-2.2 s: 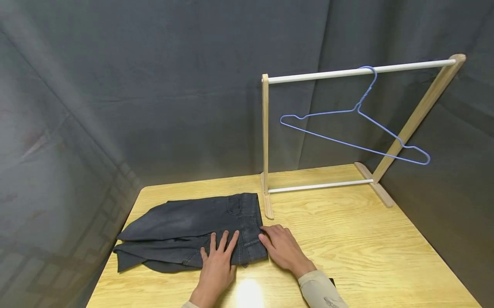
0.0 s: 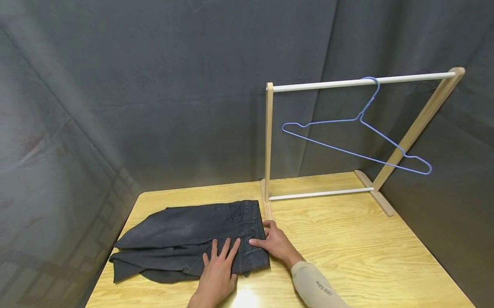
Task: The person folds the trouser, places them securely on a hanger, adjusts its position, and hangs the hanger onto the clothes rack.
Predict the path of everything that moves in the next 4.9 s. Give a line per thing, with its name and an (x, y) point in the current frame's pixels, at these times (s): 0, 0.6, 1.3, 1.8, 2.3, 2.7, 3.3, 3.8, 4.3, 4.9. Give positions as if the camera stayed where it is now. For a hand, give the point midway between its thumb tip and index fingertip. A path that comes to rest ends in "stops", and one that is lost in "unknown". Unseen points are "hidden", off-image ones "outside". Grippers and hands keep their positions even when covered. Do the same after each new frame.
dark gray trousers: (194, 238) (195, 237) (195, 237) (193, 235) (213, 227) (232, 234) (255, 235) stops
left hand: (241, 261) (240, 261) (241, 262) (238, 257) (215, 249) (207, 246) (200, 242) (179, 240) (180, 239) (178, 229)
right hand: (260, 233) (250, 235) (252, 233) (248, 226) (258, 216) (287, 217) (318, 225) (319, 229) (323, 229) (326, 228)

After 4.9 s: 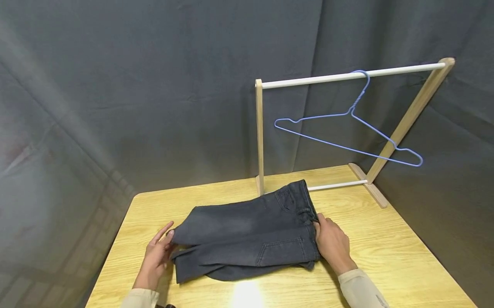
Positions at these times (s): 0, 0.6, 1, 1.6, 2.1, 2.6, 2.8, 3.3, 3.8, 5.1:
dark gray trousers: (247, 234) (249, 235) (249, 236) (256, 236) (254, 238) (255, 238) (255, 238) (258, 238) (258, 236) (265, 237)
left hand: (174, 228) (171, 244) (180, 244) (156, 246) (162, 251) (158, 256) (158, 255) (169, 251) (141, 248) (152, 262)
right hand: (321, 223) (326, 222) (326, 221) (338, 215) (338, 220) (337, 221) (338, 221) (338, 221) (346, 218) (362, 220)

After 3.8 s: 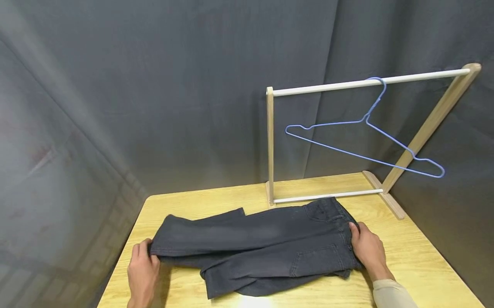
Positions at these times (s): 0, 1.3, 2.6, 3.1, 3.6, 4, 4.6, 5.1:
dark gray trousers: (266, 244) (274, 245) (285, 241) (287, 241) (291, 240) stops
left hand: (151, 250) (162, 265) (137, 252) (140, 263) (142, 260) (135, 260) (143, 266) (152, 257)
right hand: (359, 228) (376, 231) (405, 232) (406, 234) (421, 234) (418, 234) (423, 234) (437, 231)

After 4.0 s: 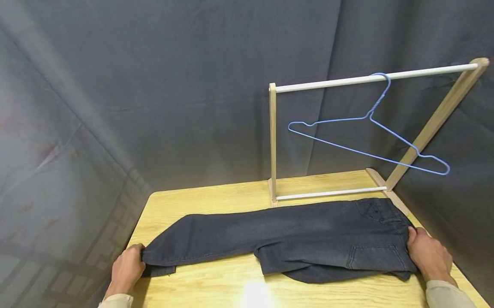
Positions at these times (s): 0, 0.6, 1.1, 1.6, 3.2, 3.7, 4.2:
left hand: (140, 256) (147, 261) (156, 253) (173, 252) (131, 247) (171, 245) (189, 256)
right hand: (422, 232) (427, 232) (441, 228) (434, 224) (360, 239) stops

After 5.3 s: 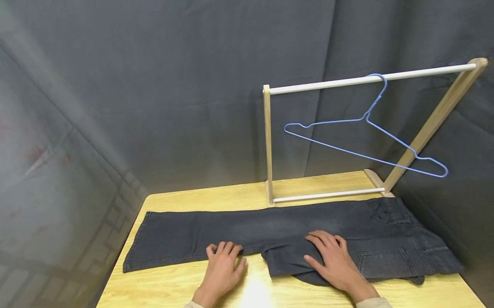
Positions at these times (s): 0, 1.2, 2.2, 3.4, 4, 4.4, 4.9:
left hand: (246, 259) (278, 255) (269, 256) (274, 262) (271, 263) (262, 249) (261, 257)
right hand: (309, 250) (305, 255) (313, 255) (341, 255) (340, 254) (349, 249) (353, 244)

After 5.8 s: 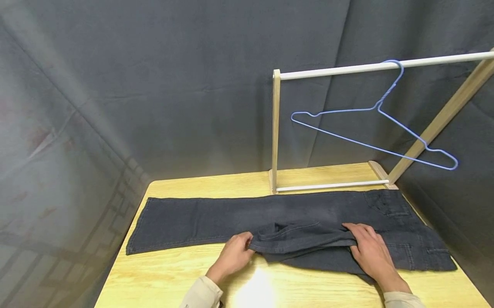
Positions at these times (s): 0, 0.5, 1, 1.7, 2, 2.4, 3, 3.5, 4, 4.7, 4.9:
left hand: (255, 252) (235, 244) (236, 241) (236, 253) (225, 242) (217, 237) (236, 237) (194, 233) (194, 243) (186, 261) (204, 275)

